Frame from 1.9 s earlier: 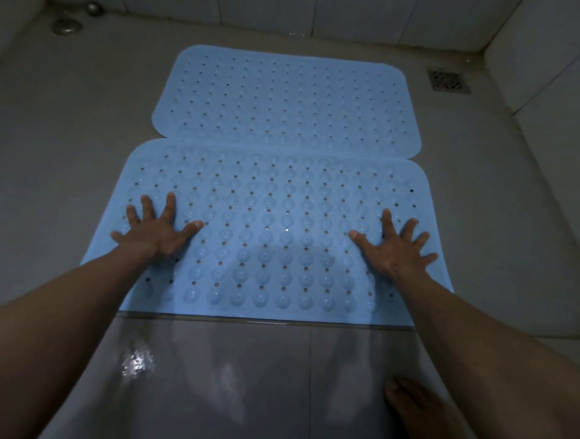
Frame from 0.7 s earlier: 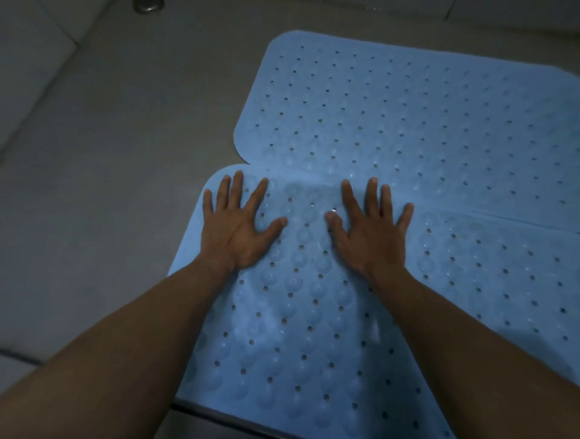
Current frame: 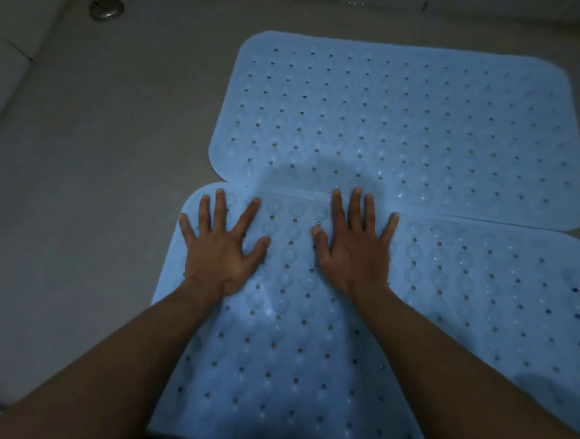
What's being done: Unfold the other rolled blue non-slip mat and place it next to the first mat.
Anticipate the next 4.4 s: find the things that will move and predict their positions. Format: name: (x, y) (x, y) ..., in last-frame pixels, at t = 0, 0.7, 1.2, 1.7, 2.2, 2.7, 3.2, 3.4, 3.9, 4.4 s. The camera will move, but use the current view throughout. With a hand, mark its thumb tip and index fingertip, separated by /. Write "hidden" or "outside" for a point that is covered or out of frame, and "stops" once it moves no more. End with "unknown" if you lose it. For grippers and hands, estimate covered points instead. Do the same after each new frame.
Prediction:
left hand: (264, 236)/(253, 198) (448, 264)/(433, 220) (492, 277)/(456, 225) (491, 278)/(454, 226) (490, 278)/(451, 226) (296, 344)/(272, 294) (242, 355)/(223, 308) (243, 353)/(222, 307) (250, 356)/(225, 305) (483, 397)/(450, 327)
right hand: (319, 228)/(341, 192) (502, 262)/(531, 238) (522, 264)/(546, 234) (528, 265)/(553, 241) (528, 265)/(557, 238) (340, 355)/(370, 310) (284, 371)/(310, 325) (294, 362)/(308, 324) (303, 370)/(318, 324) (523, 390)/(540, 346)

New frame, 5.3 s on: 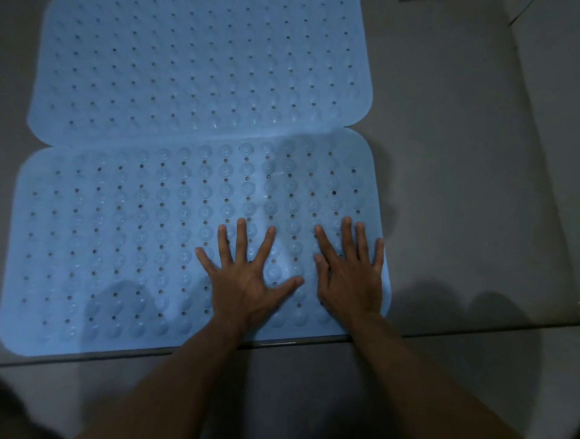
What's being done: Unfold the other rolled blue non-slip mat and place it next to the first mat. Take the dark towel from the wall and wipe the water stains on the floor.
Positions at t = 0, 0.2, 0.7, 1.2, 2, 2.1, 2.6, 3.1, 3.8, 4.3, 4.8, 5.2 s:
left hand: (297, 277)/(269, 230) (290, 269)/(267, 228) (291, 270)/(269, 227) (241, 156)/(222, 106) unknown
right hand: (322, 257)/(327, 226) (322, 257)/(326, 226) (321, 255)/(321, 225) (307, 155)/(327, 103) unknown

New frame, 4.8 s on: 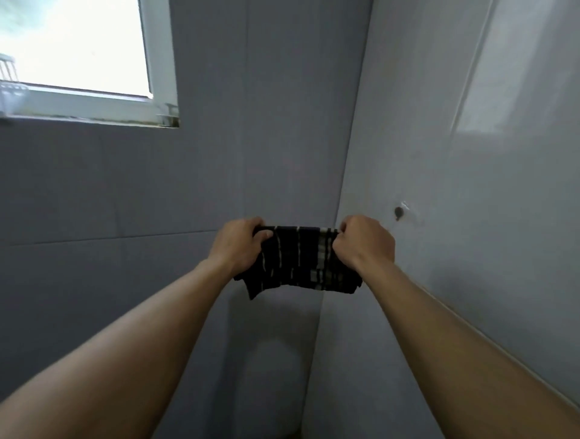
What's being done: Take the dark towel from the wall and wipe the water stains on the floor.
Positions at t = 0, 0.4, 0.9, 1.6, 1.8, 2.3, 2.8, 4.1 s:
dark striped towel: (297, 258) (178, 279) (109, 300) (83, 393) (80, 416) outside outside outside
left hand: (267, 227)/(264, 237) (143, 253)/(137, 261) (75, 283)/(73, 291) (48, 384)/(49, 389) (51, 405)/(47, 413) outside outside outside
right hand: (349, 237)/(343, 242) (228, 255)/(227, 265) (152, 272)/(153, 277) (121, 365)/(120, 365) (121, 389)/(117, 391) outside outside outside

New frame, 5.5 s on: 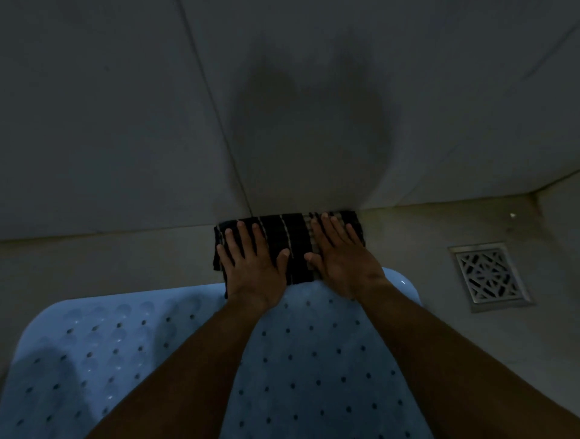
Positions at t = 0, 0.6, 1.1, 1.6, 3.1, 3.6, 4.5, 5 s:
dark striped towel: (290, 248) (289, 248) (332, 242) (366, 248) (440, 296) (496, 342) (496, 341) (540, 408)
left hand: (285, 248)/(253, 224) (285, 248)/(252, 222) (330, 247)/(299, 219) (362, 249)/(340, 217) (431, 283)/(434, 247) (485, 332)/(464, 289) (496, 325)/(454, 283) (538, 394)/(494, 348)
right hand: (308, 251)/(317, 216) (299, 257)/(311, 218) (343, 252)/(359, 216) (374, 254)/(401, 226) (454, 318)/(491, 310) (529, 356)/(551, 326) (528, 347)/(549, 319) (573, 417)/(579, 372)

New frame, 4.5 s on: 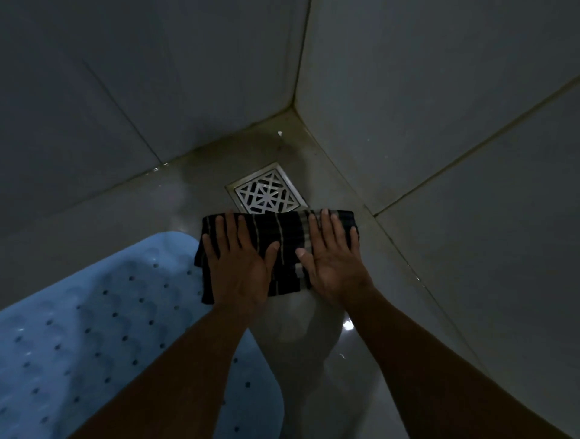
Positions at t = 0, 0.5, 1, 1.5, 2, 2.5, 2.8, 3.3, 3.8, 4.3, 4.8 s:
dark striped towel: (279, 253) (319, 292) (333, 313) (360, 353) (391, 413) (395, 416) (406, 435) outside outside outside outside
left hand: (271, 239)/(235, 216) (310, 282)/(268, 261) (327, 312)/(281, 296) (358, 356)/(311, 337) (385, 418)/(338, 392) (394, 425)/(344, 407) outside/(362, 429) outside outside outside outside
right hand: (301, 246)/(314, 214) (340, 287)/(342, 248) (351, 303)/(346, 265) (380, 348)/(372, 307) (413, 409)/(408, 363) (414, 411)/(406, 362) (423, 427)/(413, 379) outside outside outside outside

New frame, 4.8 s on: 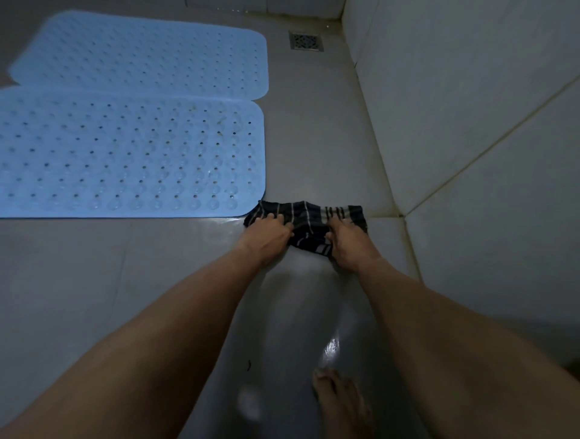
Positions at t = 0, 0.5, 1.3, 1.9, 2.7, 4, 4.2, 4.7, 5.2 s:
dark striped towel: (306, 227) (297, 241) (225, 249) (189, 249) (73, 249) outside outside outside outside
left hand: (290, 227)/(285, 221) (284, 245)/(280, 216) (205, 253)/(201, 223) (169, 246)/(158, 216) (40, 248)/(34, 222) outside outside outside outside
right hand: (330, 235)/(330, 230) (318, 237)/(323, 214) (241, 250)/(249, 223) (205, 248)/(212, 220) (90, 253)/(96, 222) outside outside outside outside

